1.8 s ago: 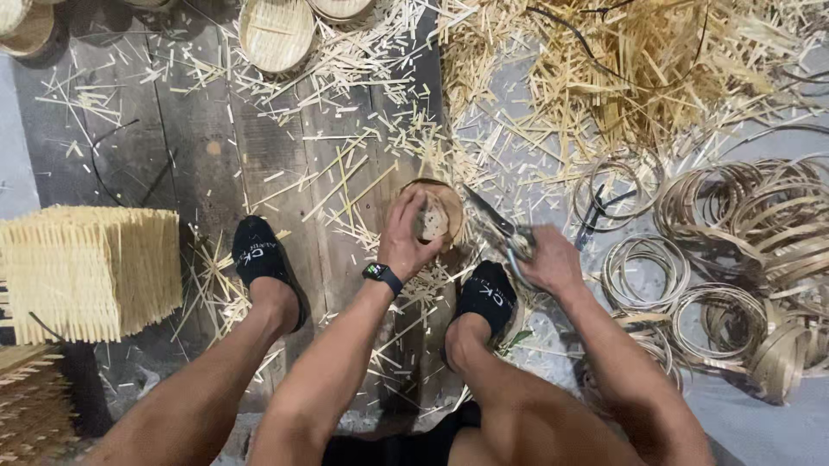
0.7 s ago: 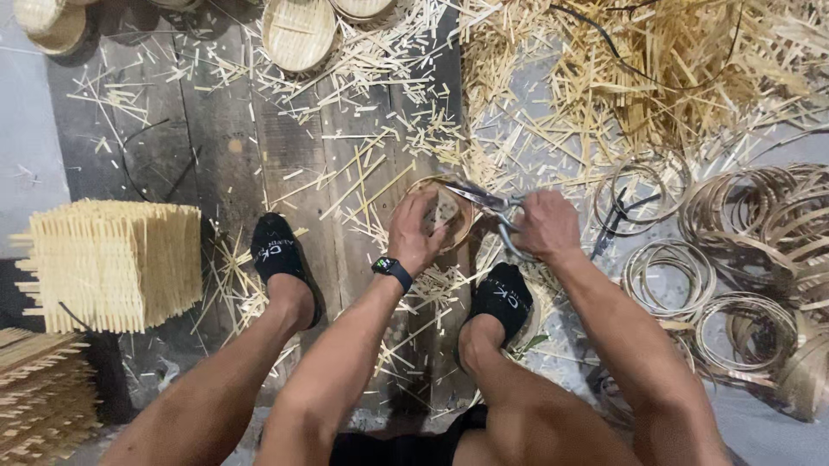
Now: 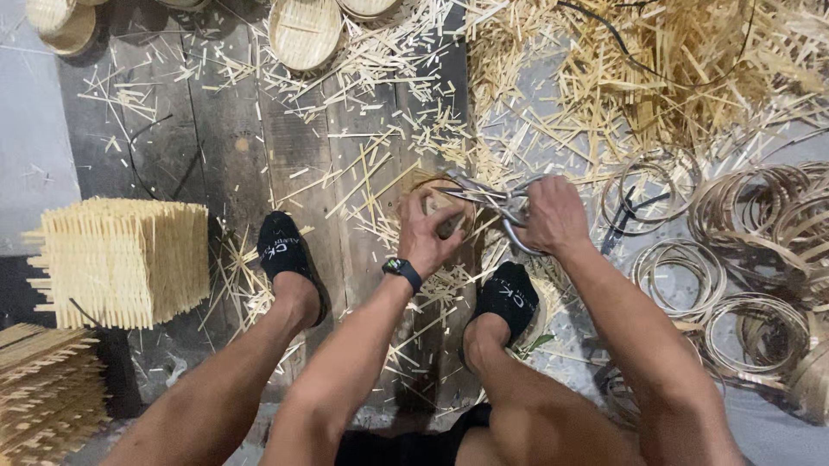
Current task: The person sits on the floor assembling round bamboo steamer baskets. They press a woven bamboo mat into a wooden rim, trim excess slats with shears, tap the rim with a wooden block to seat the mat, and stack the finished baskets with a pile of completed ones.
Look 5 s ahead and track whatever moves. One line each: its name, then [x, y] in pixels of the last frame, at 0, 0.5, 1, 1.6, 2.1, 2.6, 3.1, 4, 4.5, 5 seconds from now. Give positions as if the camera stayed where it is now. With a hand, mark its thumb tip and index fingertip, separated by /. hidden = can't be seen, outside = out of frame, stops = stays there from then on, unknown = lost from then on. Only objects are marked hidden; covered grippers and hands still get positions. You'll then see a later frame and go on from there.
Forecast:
large metal shears: [492, 201] [498, 202] [513, 205] [497, 203] [557, 182] stops
round wooden block with handle: [443, 214] [443, 207] [446, 212] [446, 222] [451, 227] [456, 244] [453, 230] [464, 230] [485, 224] [461, 218]
round woven bamboo basket: [438, 211] [436, 207] [439, 210] [441, 218] [449, 227] [453, 242] [450, 234] [453, 214] [416, 202] hidden
left hand: [461, 232]/[458, 206] [451, 239]/[460, 215] [442, 234]/[438, 190] [456, 250]/[460, 216] [454, 233]/[433, 200] [442, 220]/[430, 215] [426, 235]/[426, 235] [455, 201]/[458, 195] [406, 151]/[405, 162] [431, 191]/[426, 192]
right hand: [521, 219]/[541, 199] [521, 217]/[540, 209] [530, 217]/[547, 211] [518, 224]/[545, 205] [552, 216]/[591, 194] [477, 223]/[482, 226] [485, 244]/[487, 248] [469, 225]/[466, 228] [510, 224]/[488, 217] [488, 223]/[466, 207]

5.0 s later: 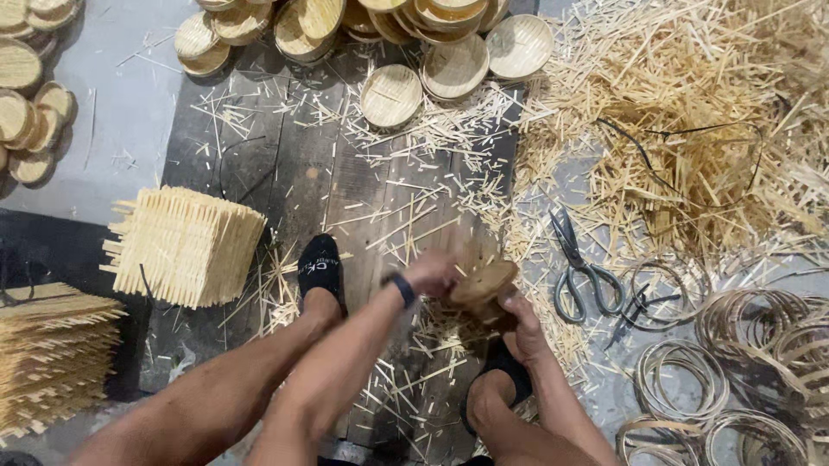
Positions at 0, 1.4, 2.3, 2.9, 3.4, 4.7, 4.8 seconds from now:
round wooden block with handle: [484, 287] [443, 286] [453, 284] [456, 272] stops
woven bamboo mat: hidden hidden hidden hidden hidden [295, 181] [316, 172]
small bunch of woven bamboo mats: hidden [184, 230] [328, 174] [338, 187] [339, 188] [353, 188] [353, 188]
left hand: [459, 258]/[454, 257] [322, 314]/[313, 309] [325, 221]/[340, 188] [330, 220]/[331, 202] [317, 206]/[304, 201] [265, 173]/[257, 178] [276, 179]/[263, 173]
right hand: [510, 297]/[490, 279] [462, 292]/[466, 279] [472, 294]/[474, 281] [477, 282]/[477, 273] [486, 290]/[484, 291] [513, 277]/[501, 281] [515, 275]/[503, 278]

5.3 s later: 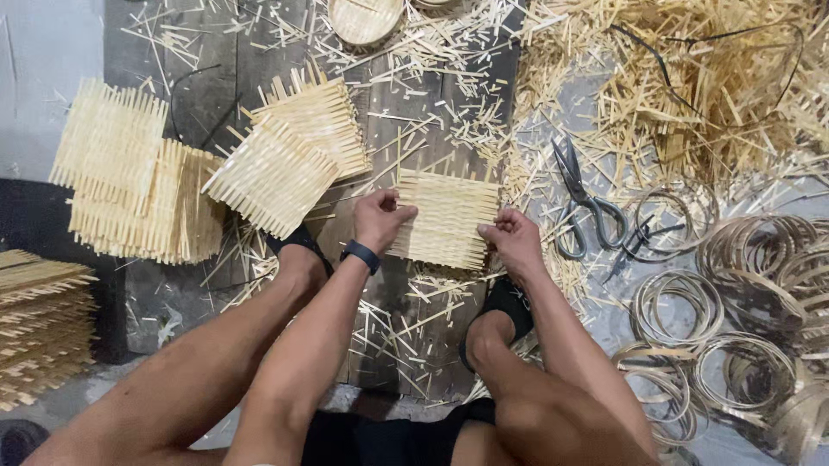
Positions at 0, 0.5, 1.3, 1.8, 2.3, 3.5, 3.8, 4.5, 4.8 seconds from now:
woven bamboo mat: [446, 217] [431, 227] [454, 216] stops
thin bamboo rim hoop: hidden hidden [675, 252] [505, 257] [474, 185] [452, 211] [449, 210] stops
left hand: [415, 210]/[402, 201] [407, 219]/[391, 206] [469, 207]/[469, 173] [457, 173]/[440, 205] [421, 125]/[439, 152] [417, 196]/[413, 188] [415, 194]/[409, 188] [422, 193]/[413, 186] [417, 187]/[406, 186]
right hand: [480, 228]/[491, 223] [492, 227]/[502, 216] [616, 254]/[604, 253] [523, 193]/[541, 248] [552, 139]/[526, 172] [489, 206]/[495, 200] [487, 204]/[491, 200] stops

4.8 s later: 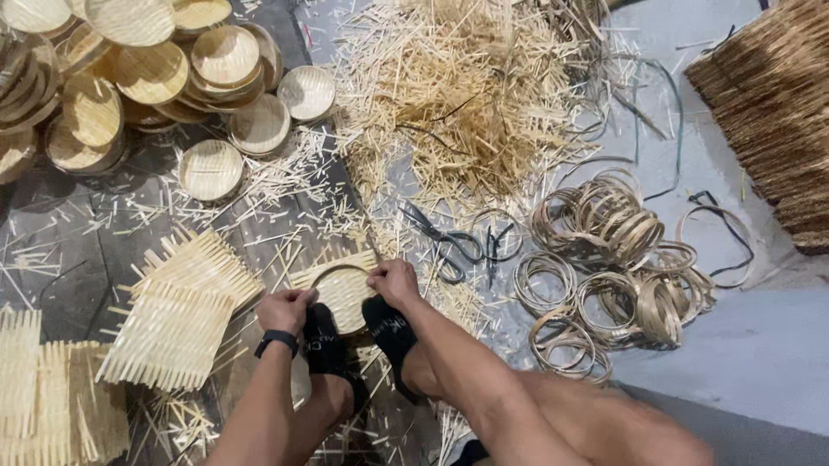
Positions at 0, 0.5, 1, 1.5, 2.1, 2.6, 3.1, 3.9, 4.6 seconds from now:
large metal shears: [438, 238] [438, 238] [438, 238] [438, 238] [438, 238] [436, 247] [419, 290] [410, 265] [406, 261]
round wooden block with handle: hidden hidden hidden hidden [343, 272] [344, 294] [356, 278] stops
woven bamboo mat: [337, 290] [352, 291] [352, 300] [350, 307] [338, 273] [341, 279] [344, 263] [349, 268] [346, 270]
thin bamboo rim hoop: [342, 298] [346, 299] [350, 305] [345, 313] [335, 275] [342, 290] [348, 274] stops
left hand: [311, 290]/[302, 293] [334, 277]/[330, 265] [341, 271]/[340, 272] [343, 274]/[339, 282] [340, 296]/[340, 291] [351, 310]/[350, 271] [371, 286]/[343, 258] [370, 304]/[362, 263] [373, 300]/[363, 274]
right hand: [369, 279]/[370, 275] [351, 314]/[357, 327] [350, 324]/[357, 340] [358, 281]/[370, 288] [478, 226]/[485, 219] [447, 276]/[454, 256] [419, 308]/[437, 298] [429, 278]/[440, 260] [428, 271]/[434, 255]

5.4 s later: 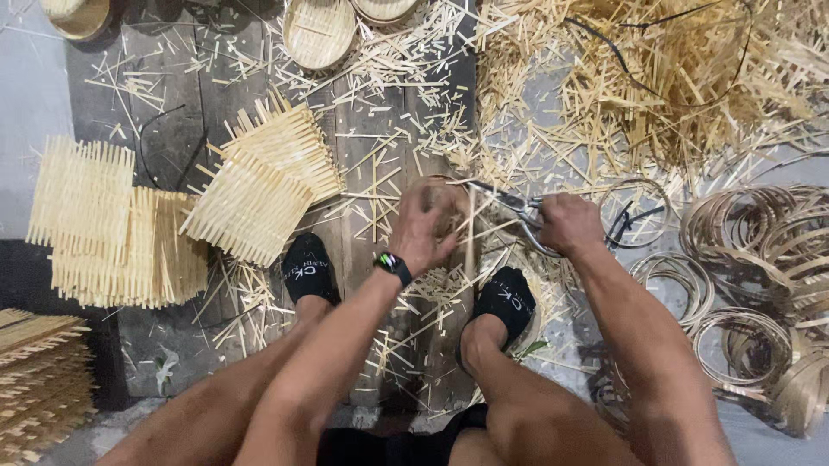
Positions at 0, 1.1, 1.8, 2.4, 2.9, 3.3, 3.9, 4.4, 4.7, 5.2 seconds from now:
large metal shears: [516, 207] [490, 202] [505, 210] [514, 206] [541, 193] stops
round wooden block with handle: [440, 207] [440, 209] [443, 216] [446, 226] [447, 237] [447, 237] [446, 233] [466, 231] [477, 236] [473, 229]
woven bamboo mat: [437, 207] [439, 210] [438, 216] [442, 224] [444, 236] [445, 241] [442, 235] [458, 219] [419, 227] hidden
thin bamboo rim hoop: [437, 207] [439, 210] [438, 216] [442, 224] [444, 227] [445, 238] [442, 235] [458, 219] [419, 227] hidden
left hand: [449, 236]/[446, 201] [461, 231]/[457, 194] [445, 251]/[462, 223] [438, 254]/[460, 237] [435, 202]/[432, 192] [435, 204]/[432, 200] [425, 244]/[425, 247] [455, 214]/[450, 204] [410, 175]/[404, 200] [405, 161]/[411, 171]
right hand: [535, 219]/[548, 210] [513, 222]/[533, 205] [528, 224]/[537, 215] [514, 231]/[547, 231] [488, 229]/[495, 215] [475, 230]/[474, 232] [477, 242]/[480, 245] [456, 241]/[459, 227] [500, 234]/[479, 227] [496, 226]/[472, 213]

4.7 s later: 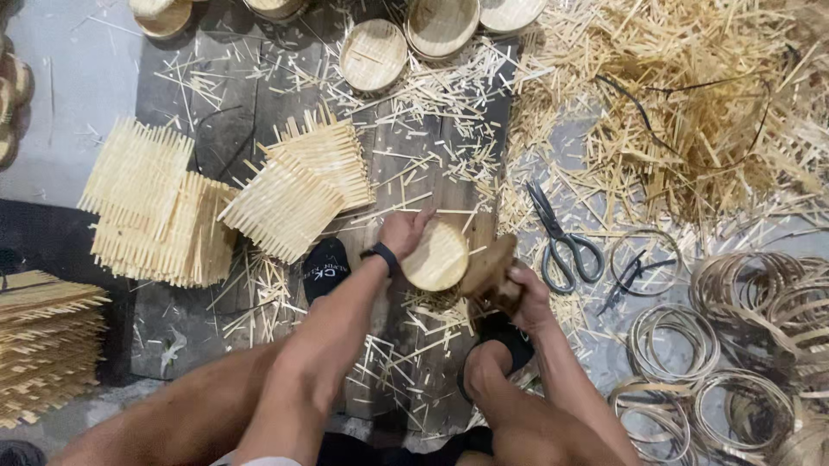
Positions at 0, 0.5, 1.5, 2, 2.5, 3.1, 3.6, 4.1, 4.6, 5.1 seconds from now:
round wooden block with handle: [491, 272] [489, 264] [454, 245] hidden hidden hidden hidden hidden hidden hidden
woven bamboo mat: [282, 208] [282, 208] [369, 171] [455, 249] [438, 256] [471, 267] stops
thin bamboo rim hoop: [644, 261] [644, 261] [644, 261] [644, 261] [644, 261] [613, 304] [537, 324] [479, 287] [474, 230] [464, 245]
left hand: [434, 205]/[425, 227] [432, 192]/[436, 201] [378, 230]/[381, 203] [426, 252]/[410, 232] [408, 258]/[392, 238] [459, 207]/[456, 199] [500, 217]/[505, 247] [435, 179]/[458, 221] [443, 183]/[425, 209] [430, 221]/[427, 216]
right hand: [514, 273]/[495, 263] [512, 265]/[490, 249] [506, 238]/[496, 234] [479, 255]/[489, 255] [518, 251]/[532, 246] [602, 285]/[582, 276] [525, 255]/[527, 247] [465, 234]/[477, 212] [520, 205]/[522, 228] [499, 239]/[504, 237]

